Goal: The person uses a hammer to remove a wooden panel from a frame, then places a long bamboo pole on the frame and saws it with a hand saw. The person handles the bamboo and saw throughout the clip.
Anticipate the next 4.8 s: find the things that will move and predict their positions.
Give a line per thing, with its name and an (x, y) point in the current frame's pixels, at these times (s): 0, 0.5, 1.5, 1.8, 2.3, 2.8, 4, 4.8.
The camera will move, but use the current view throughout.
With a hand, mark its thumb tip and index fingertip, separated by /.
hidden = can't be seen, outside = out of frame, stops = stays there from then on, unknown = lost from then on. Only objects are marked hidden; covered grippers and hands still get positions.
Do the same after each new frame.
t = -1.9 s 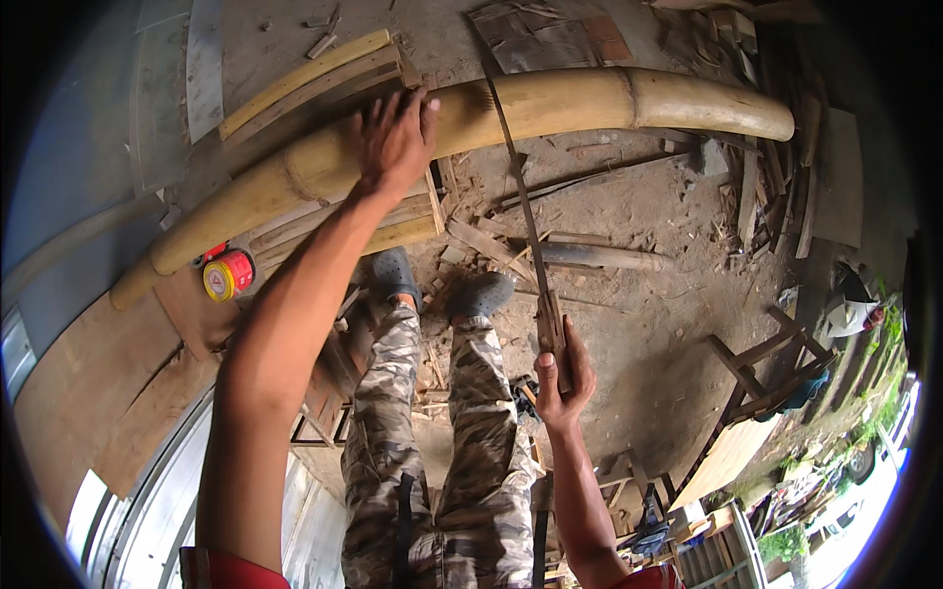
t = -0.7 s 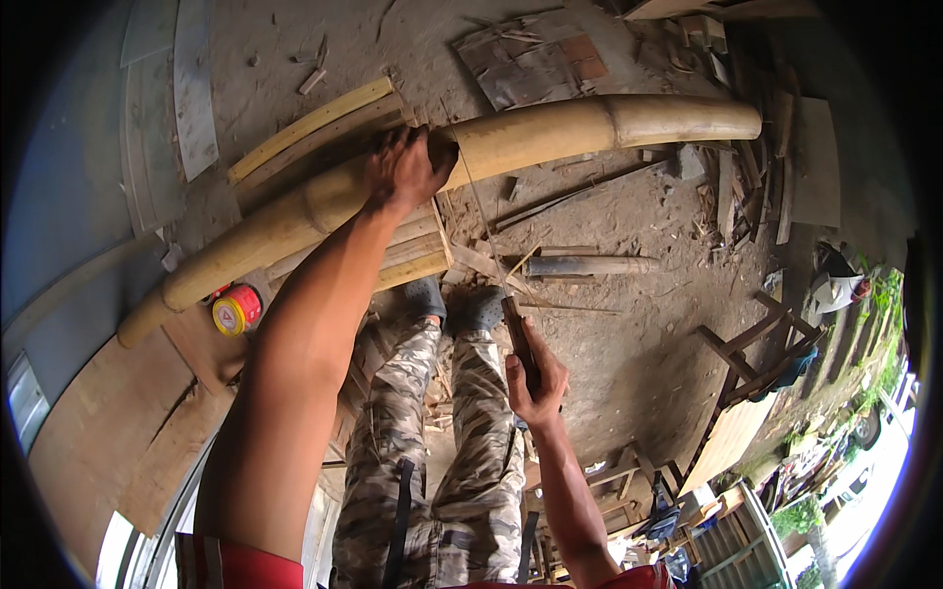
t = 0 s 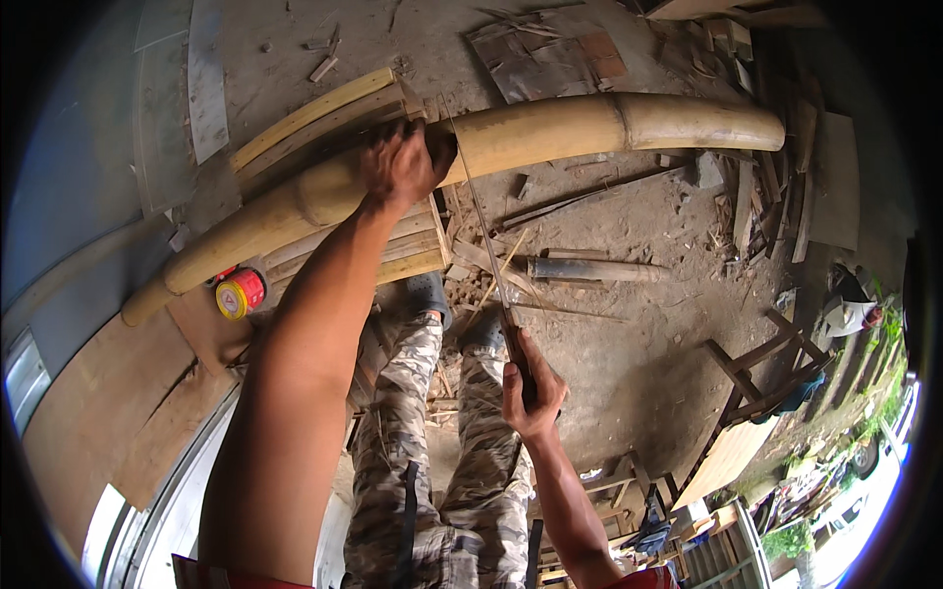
long bamboo pole: (439, 153) (437, 151) (444, 154) (442, 156) (444, 156) (440, 157) (430, 156) (395, 161)
hand saw: (489, 250) (488, 257) (473, 205) (483, 245) (480, 235) (473, 227) (475, 205) (455, 155)
left hand: (448, 152)/(418, 121) (440, 152)/(414, 120) (444, 159)/(418, 129) (445, 155)/(414, 133) (441, 158)/(416, 129) (424, 156)/(411, 133) (440, 154)/(426, 135) (397, 205)/(375, 131)
right hand: (513, 364)/(525, 331) (510, 352)/(522, 317) (490, 305)/(503, 268) (505, 342)/(517, 306) (497, 327)/(510, 287) (489, 328)/(504, 287) (493, 289)/(505, 249) (478, 213)/(484, 173)

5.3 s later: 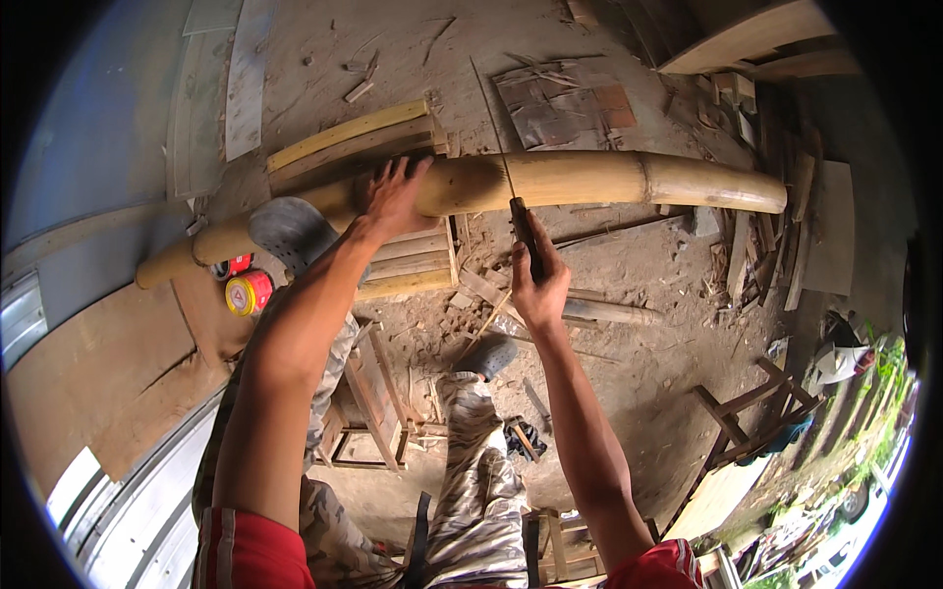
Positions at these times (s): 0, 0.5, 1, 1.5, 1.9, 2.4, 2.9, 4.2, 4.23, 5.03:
long bamboo pole: (457, 186) (464, 184) (453, 186) (449, 195) (440, 213) (465, 206) (470, 206) (461, 215) (461, 215) (474, 205)
hand saw: (510, 184) (609, 238) (480, 238) (462, 237) (486, 249) (562, 260) (565, 260) (525, 283) (518, 282) (504, 262)
left hand: (441, 225)/(429, 156) (470, 216)/(433, 152) (456, 232)/(441, 158) (435, 232)/(442, 163) (446, 252)/(454, 182) (441, 243)/(441, 174) (440, 245)/(442, 176) (493, 217)/(477, 184) (492, 218)/(476, 182) (475, 211)/(465, 177)
right hand: (519, 243)/(534, 213) (565, 318)/(575, 298) (436, 248)/(458, 242) (431, 232)/(450, 225) (458, 237)/(476, 232) (554, 265)/(544, 267) (594, 207)/(570, 223) (533, 377)/(555, 347) (524, 376)/(546, 347) (512, 334)/(526, 308)

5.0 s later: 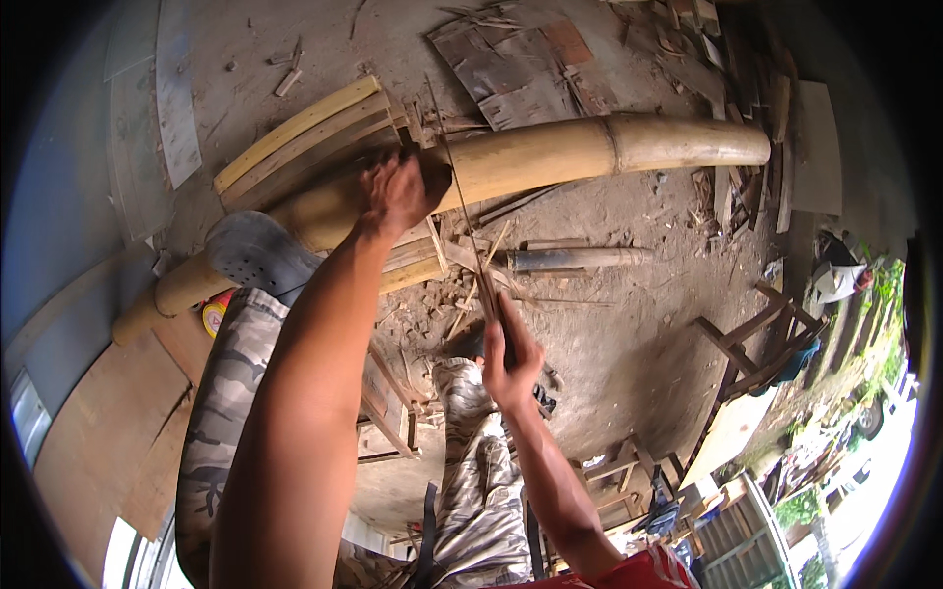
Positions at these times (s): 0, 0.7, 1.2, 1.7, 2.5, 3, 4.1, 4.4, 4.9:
hand saw: (471, 239) (455, 214) (480, 262) (469, 257) (461, 180) (460, 199) (484, 292) (464, 201) (469, 230)
left hand: (433, 183)/(415, 148) (425, 182)/(415, 158) (439, 176)/(420, 146) (429, 175)/(415, 148) (443, 167)/(418, 159) (429, 169)/(411, 154) stops
right hand: (493, 318)/(505, 285) (481, 292)/(495, 259) (498, 348)/(514, 314) (491, 342)/(504, 306) (469, 262)/(486, 227) (473, 283)/(486, 252) (505, 392)/(521, 353) (477, 276)/(491, 244) (487, 313)/(505, 277)

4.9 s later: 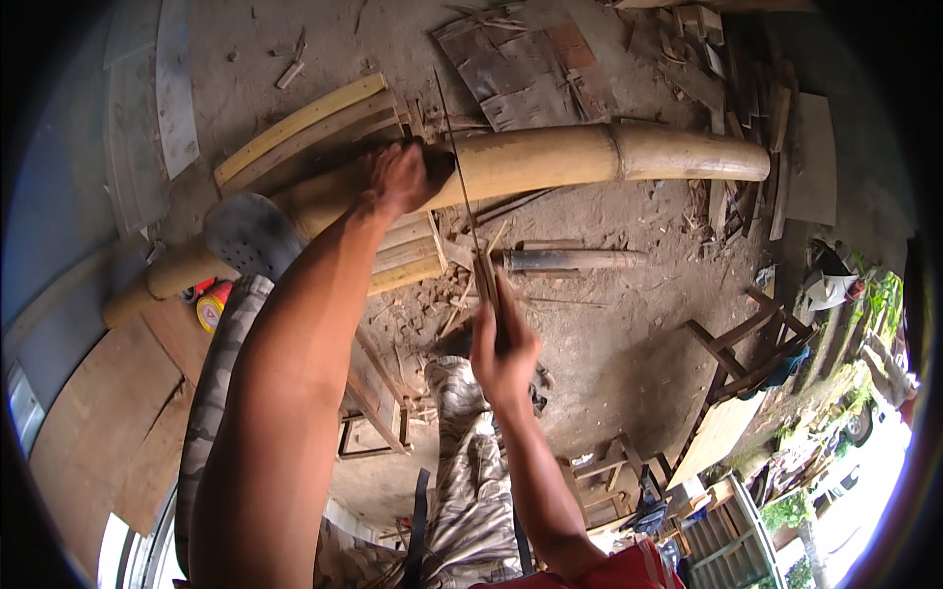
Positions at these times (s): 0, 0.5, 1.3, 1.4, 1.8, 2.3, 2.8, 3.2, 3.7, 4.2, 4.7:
hand saw: (473, 233) (469, 186) (484, 273) (473, 205) (487, 270) (486, 266) (475, 246) (486, 294) (468, 170) (462, 166) (461, 162)
left hand: (435, 166)/(417, 147) (442, 205)/(421, 141) (434, 222)/(413, 147) (437, 221)/(418, 144) (432, 224)/(412, 154) (431, 220)/(416, 148) (428, 221)/(413, 145) (426, 221)/(412, 145) (431, 218)/(419, 142) (384, 219)/(352, 140) (407, 228)/(370, 149)
right hand: (489, 316)/(507, 280) (472, 253)/(500, 217) (496, 376)/(512, 328) (481, 291)/(496, 236) (497, 377)/(509, 322) (496, 369)/(510, 313) (482, 347)/(499, 291) (493, 412)/(516, 361) (476, 254)/(492, 200) (473, 238)/(488, 187) (473, 245)/(487, 191)

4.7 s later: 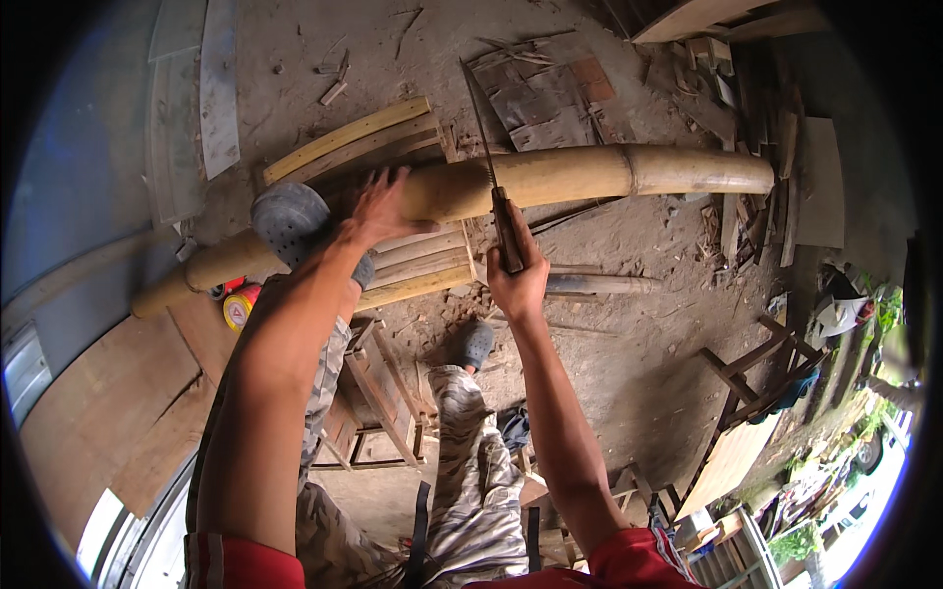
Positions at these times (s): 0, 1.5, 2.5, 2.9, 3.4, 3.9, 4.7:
hand saw: (492, 177) (509, 298) (517, 292) (516, 295) (513, 302) (515, 301) (502, 225)
left hand: (439, 238)/(409, 165) (470, 199)/(441, 166) stops
right hand: (500, 251)/(514, 203) (516, 397)/(530, 348) (527, 402)/(539, 354) (528, 410)/(543, 362) (524, 416)/(536, 375) (521, 409)/(539, 366) (503, 323)/(525, 277)

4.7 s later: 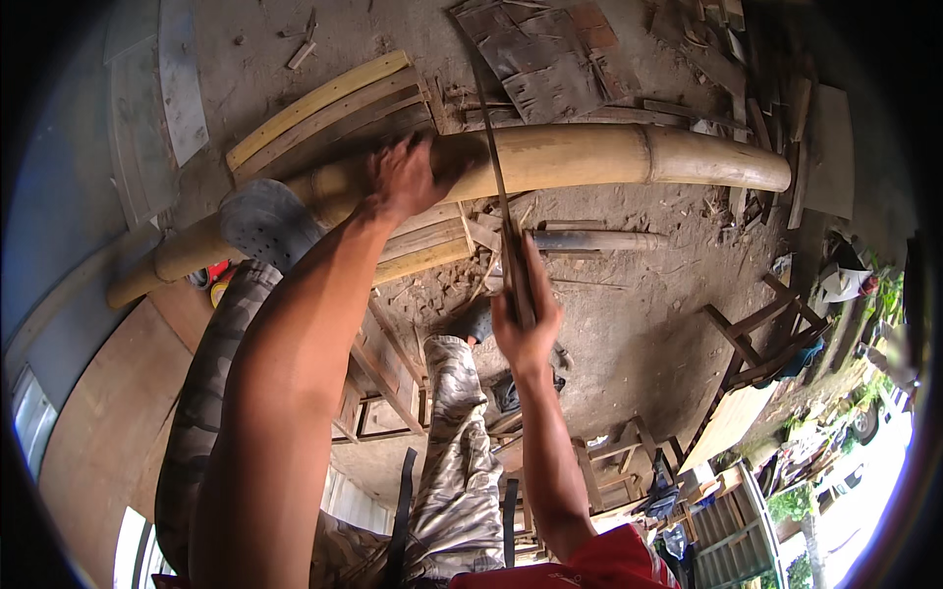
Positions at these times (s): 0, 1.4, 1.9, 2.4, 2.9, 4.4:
long bamboo pole: (439, 169) (448, 153) (442, 160) stops
hand saw: (502, 199) (510, 253) (523, 283) (518, 234) (503, 196) (496, 167)
left hand: (471, 168)/(426, 133) (456, 198)/(430, 116) (458, 203)/(428, 124) (460, 210)/(436, 131) (462, 208)/(438, 128) (459, 215)/(436, 128)
right hand: (507, 310)/(532, 260) (513, 360)/(537, 311) (531, 400)/(557, 349) (527, 344)/(545, 287) (521, 306)/(535, 245) (508, 271)/(522, 210)

